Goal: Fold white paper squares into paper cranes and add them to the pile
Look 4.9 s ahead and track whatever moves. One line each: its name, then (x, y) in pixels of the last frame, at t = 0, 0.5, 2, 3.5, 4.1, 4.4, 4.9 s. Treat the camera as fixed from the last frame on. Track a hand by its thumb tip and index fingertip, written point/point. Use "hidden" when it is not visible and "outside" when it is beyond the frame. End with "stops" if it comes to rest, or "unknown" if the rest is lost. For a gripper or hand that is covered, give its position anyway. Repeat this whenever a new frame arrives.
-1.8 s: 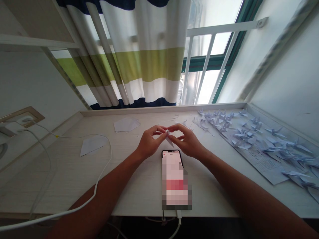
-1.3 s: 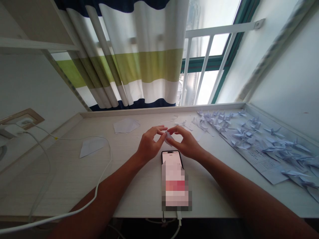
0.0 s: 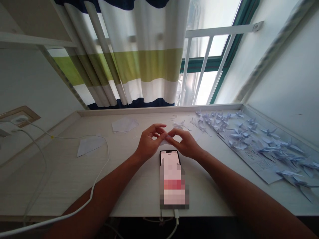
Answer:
folded white paper square: (166, 138) (168, 135) (164, 135) (169, 135) (168, 132) (169, 133) (166, 140)
left hand: (168, 134)/(167, 127) (168, 136)/(168, 136) (166, 136)/(166, 128) (165, 133)/(159, 117) (161, 134)/(167, 131) (165, 133)/(165, 128) (167, 135)/(167, 135)
right hand: (166, 137)/(168, 139) (167, 133)/(169, 136) (166, 135)/(165, 135) (170, 132)/(169, 129) (171, 129)/(169, 124) (171, 130)/(172, 129) (167, 135)/(167, 138)

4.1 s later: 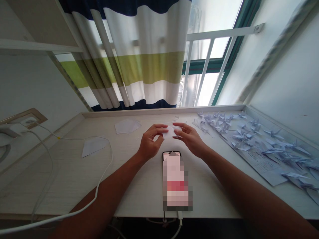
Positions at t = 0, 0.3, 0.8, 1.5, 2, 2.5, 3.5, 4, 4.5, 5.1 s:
folded white paper square: (170, 133) (171, 134) (168, 141) (169, 140) (169, 138) (167, 136) (167, 134) stops
left hand: (164, 135)/(169, 132) (167, 134)/(167, 129) (170, 136)/(169, 136) (169, 134)/(167, 131) (171, 135)/(171, 138) (167, 129)/(167, 135) (169, 133)/(172, 133) (174, 137)/(176, 136) (176, 140)/(176, 136) (174, 140)/(175, 139)
right hand: (174, 130)/(172, 125) (173, 131)/(174, 130) (169, 136)/(169, 138) (168, 137)/(167, 137) (169, 133)/(171, 138) (173, 136)/(168, 129) (173, 139)/(168, 139) (171, 137)/(173, 138) (170, 137)/(173, 136) (171, 135)/(173, 135)

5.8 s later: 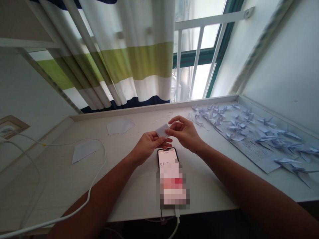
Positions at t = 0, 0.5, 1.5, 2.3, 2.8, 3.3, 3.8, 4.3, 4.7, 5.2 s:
folded white paper square: (163, 131) (166, 139) (167, 140) (166, 134) (168, 136) (167, 136) (168, 135) (168, 136) (167, 132) (165, 132)
left hand: (168, 136)/(170, 135) (170, 145)/(170, 148) (169, 140)/(165, 149) (171, 137)/(171, 141) (169, 138)/(173, 140) (172, 142)/(172, 142) (168, 139)/(173, 139) (170, 141)/(173, 140) (169, 137)/(172, 138) (171, 140)/(172, 137)
right hand: (164, 132)/(168, 125) (166, 137)/(161, 136) (167, 134)/(165, 132) (165, 133)/(164, 128) (165, 133)/(164, 128) (164, 133)/(164, 128) (167, 131)/(165, 126) (165, 132)/(165, 128) (165, 129)/(167, 125) (166, 129)/(167, 131)

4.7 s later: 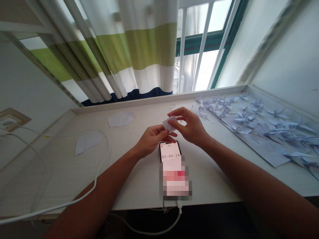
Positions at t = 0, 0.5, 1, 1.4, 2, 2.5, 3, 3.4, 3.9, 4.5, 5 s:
left hand: (172, 129)/(174, 130) (174, 133)/(174, 130) (173, 135)/(172, 135) (169, 125)/(173, 130) (172, 131)/(172, 133) (168, 125)/(173, 132) (172, 131)/(174, 136) (172, 128)/(173, 134) (168, 123)/(172, 125) (165, 122)/(167, 122) (166, 122)/(167, 125)
right hand: (168, 121)/(169, 117) (168, 121)/(169, 123) (169, 121)/(171, 123) (169, 119)/(173, 121) (167, 122)/(171, 124) (169, 119)/(173, 121) (167, 121)/(171, 122) (166, 124)/(170, 119) (168, 121)/(168, 114) (166, 124)/(163, 114) (165, 123)/(163, 115)

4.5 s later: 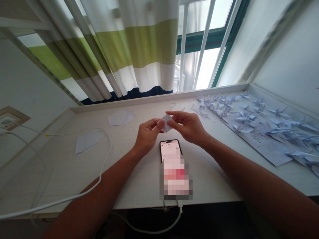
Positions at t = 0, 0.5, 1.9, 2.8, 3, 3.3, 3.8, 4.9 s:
folded white paper square: (167, 123) (166, 124) (166, 122) (168, 122) (167, 122) (167, 127) (170, 128) (168, 130)
left hand: (166, 120)/(168, 121) (167, 121)/(167, 124) (169, 123)/(173, 124) (172, 128)/(170, 124) (168, 129)/(170, 126) (167, 129)/(171, 128) (167, 127)/(170, 131) (165, 122)/(168, 131)
right hand: (167, 123)/(163, 113) (166, 121)/(164, 114) (167, 119)/(169, 119) (170, 119)/(171, 122) (171, 121)/(170, 121) (169, 126)/(166, 124) (168, 123)/(168, 125) (168, 127)/(164, 128)

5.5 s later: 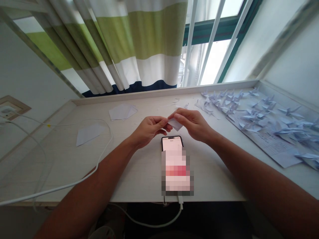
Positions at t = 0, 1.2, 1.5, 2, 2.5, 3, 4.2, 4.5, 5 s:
folded white paper square: (174, 123) (175, 122) (174, 123) (171, 118) (167, 117) (169, 118) (170, 118) (172, 117) (174, 118)
left hand: (170, 118)/(172, 125) (173, 119)/(174, 126) (174, 121)/(174, 127) (171, 115)/(173, 121) (171, 114)/(170, 119) (173, 117)/(171, 122) (176, 119)/(176, 127) (178, 120)/(177, 130) (180, 123)/(180, 130)
right hand: (172, 116)/(169, 122) (173, 114)/(171, 119) (172, 115)/(170, 119) (177, 115)/(171, 110) (169, 118)/(171, 118) (171, 115)/(174, 115) (172, 115)/(174, 105) (167, 120)/(171, 128) (169, 117)/(174, 126)

